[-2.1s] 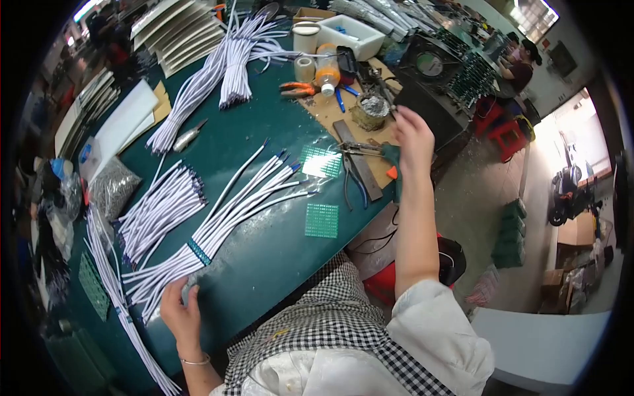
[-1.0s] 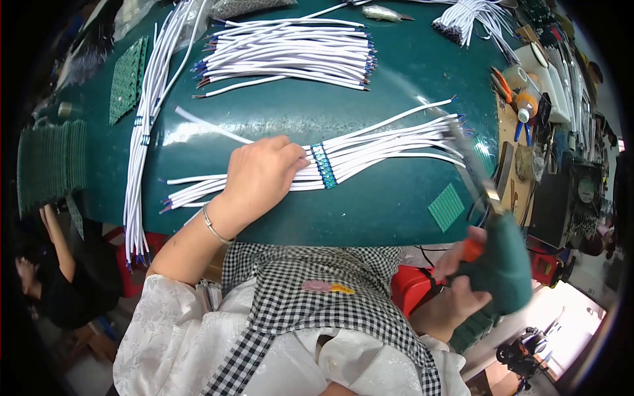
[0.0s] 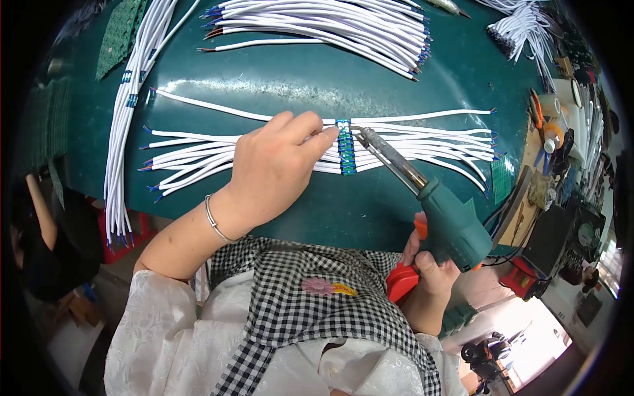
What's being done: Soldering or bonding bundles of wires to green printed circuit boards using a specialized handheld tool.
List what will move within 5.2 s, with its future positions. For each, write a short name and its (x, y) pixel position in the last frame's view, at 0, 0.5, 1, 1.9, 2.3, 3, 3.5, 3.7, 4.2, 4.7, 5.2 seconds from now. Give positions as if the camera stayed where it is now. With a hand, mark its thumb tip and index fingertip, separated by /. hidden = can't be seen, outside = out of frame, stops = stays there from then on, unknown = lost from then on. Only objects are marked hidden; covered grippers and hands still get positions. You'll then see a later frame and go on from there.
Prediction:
green soldering gun: (442, 208) (441, 209) (441, 206) (458, 215) (449, 216) (441, 214) (435, 215) (440, 220) (452, 222) (450, 223) (456, 218)
left hand: (314, 143)/(329, 133) (314, 153)/(331, 131) (317, 154)/(331, 131) (310, 152)/(334, 130) (312, 154)/(332, 131) (307, 152)/(336, 133) (308, 159)/(333, 136) (309, 159)/(334, 135) (309, 160)/(335, 136) (318, 148)/(308, 141) (317, 156)/(329, 137)
right hand: (414, 256)/(423, 216) (415, 258)/(423, 214) (413, 255)/(426, 212) (425, 261)/(440, 217) (413, 260)/(431, 219) (401, 258)/(421, 224) (399, 255)/(409, 235) (402, 265)/(416, 237) (418, 264)/(436, 225) (409, 266)/(429, 229) (417, 263)/(433, 221)

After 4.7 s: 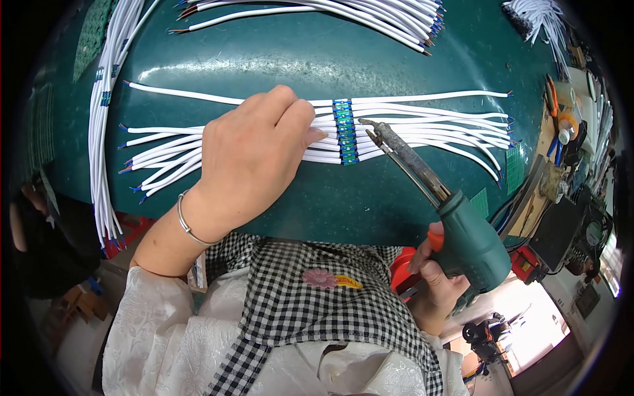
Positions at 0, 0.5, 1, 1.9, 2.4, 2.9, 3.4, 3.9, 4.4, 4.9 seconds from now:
green soldering gun: (463, 220) (469, 215) (456, 213) (464, 213) (444, 211) (439, 211) (438, 212) (463, 217) (447, 208) (444, 210)
left hand: (312, 133)/(300, 125) (312, 141)/(325, 119) (311, 146)/(338, 128) (310, 129)/(327, 118) (304, 133)/(333, 122) (301, 135)/(335, 123) (303, 135)/(335, 123) (307, 140)/(331, 124) (309, 139)/(331, 124) (303, 137)/(331, 122)
right hand: (416, 265)/(438, 222) (425, 263)/(443, 214) (421, 260)/(436, 214) (420, 262)/(438, 215) (403, 258)/(413, 237) (401, 254)/(408, 237) (397, 254)/(410, 234) (418, 260)/(435, 215) (400, 257)/(415, 221) (399, 257)/(413, 232)

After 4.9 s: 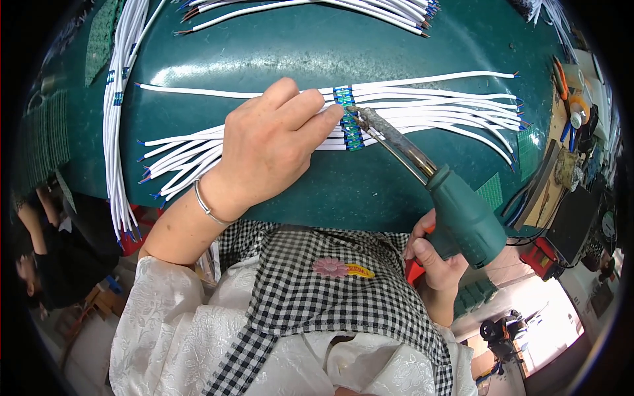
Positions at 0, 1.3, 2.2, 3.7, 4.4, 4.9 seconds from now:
green soldering gun: (455, 195) (472, 208) (453, 207) (481, 212) (470, 210) (469, 211)
left hand: (308, 125)/(335, 108) (299, 133)/(310, 124) (316, 143)/(334, 116) (321, 144)/(335, 120) (304, 130)/(302, 120) (306, 136)/(319, 119)
right hand: (409, 245)/(423, 218) (422, 260)/(442, 213) (411, 246)/(422, 229) (428, 257)/(452, 209) (426, 250)/(450, 206) (423, 254)/(448, 206)

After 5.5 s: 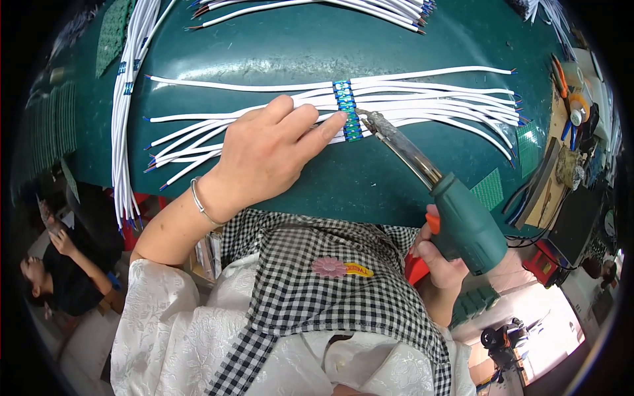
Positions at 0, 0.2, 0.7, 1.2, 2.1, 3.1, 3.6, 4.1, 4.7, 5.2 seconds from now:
green soldering gun: (458, 202) (450, 201) (448, 200) (480, 205) (469, 211) (459, 206) (450, 208) (472, 210) (458, 213) (451, 211)
left hand: (307, 140)/(341, 116) (308, 142)/(339, 116) (308, 140)/(337, 115) (312, 141)/(338, 117) (300, 150)/(326, 127) (306, 144)/(345, 123) (307, 149)/(346, 121) (308, 150)/(347, 121) (307, 148)/(346, 121) (308, 147)/(343, 125)
right hand: (415, 245)/(433, 202) (409, 241)/(418, 225) (408, 239)/(424, 214) (430, 248)/(446, 205) (422, 256)/(440, 212) (416, 246)/(434, 211) (411, 243)/(420, 226) (427, 251)/(448, 208) (418, 249)/(427, 232) (413, 246)/(422, 225)

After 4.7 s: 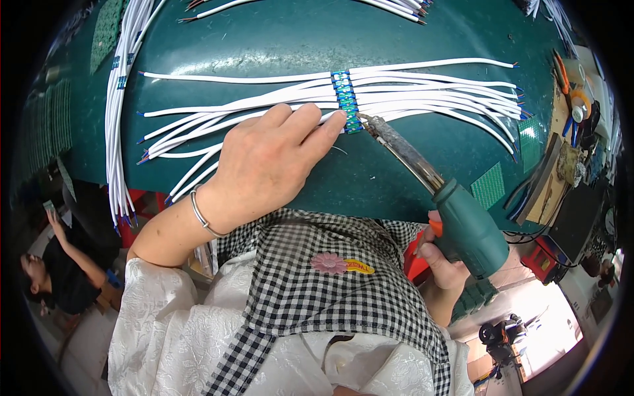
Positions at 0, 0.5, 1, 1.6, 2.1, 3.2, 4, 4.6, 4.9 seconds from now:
green soldering gun: (460, 208) (452, 206) (460, 208) (474, 209) (469, 211) (447, 215) (457, 220) (448, 220) (437, 227)
left hand: (304, 139)/(345, 111) (305, 139)/(341, 116) (305, 139)/(340, 116) (300, 160)/(333, 133) (305, 149)/(336, 120) (310, 151)/(345, 123) (309, 152)/(343, 128) stops
right hand: (419, 245)/(428, 227) (413, 242)/(423, 220) (416, 246)/(431, 219) (427, 254)/(447, 211) (426, 250)/(450, 206) (411, 250)/(422, 228) (416, 252)/(427, 231) (408, 250)/(421, 235) (418, 240)/(425, 225)

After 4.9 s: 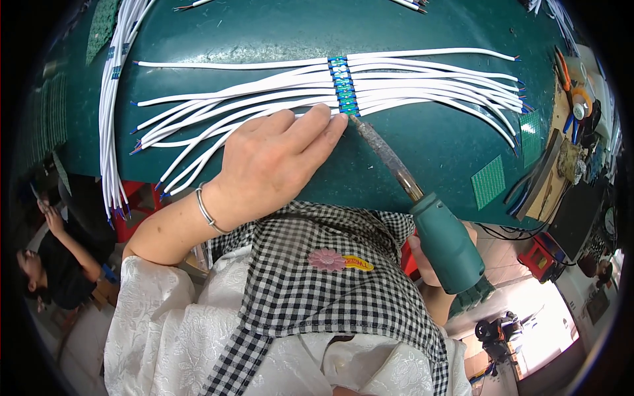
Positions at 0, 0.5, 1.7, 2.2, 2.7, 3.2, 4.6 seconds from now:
green soldering gun: (436, 221) (490, 216) (524, 227) (527, 264) (533, 269) (541, 256) (536, 260)
white wire bundle joined by circuit strip: (344, 87) (344, 87) (335, 91) (336, 25) (191, 49) (222, 81) (121, 65)
left hand: (310, 143)/(341, 119) (310, 144)/(341, 118) (262, 134)/(243, 112) (210, 91)/(190, 79) (93, 101)/(76, 94) (171, 156)/(163, 128) (190, 66)/(156, 26)
right hand: (417, 234)/(424, 219) (439, 250)/(462, 202) (477, 251)/(499, 208) (490, 266)/(516, 240) (510, 263)/(530, 244) (516, 254)/(536, 232) (506, 255)/(527, 242)

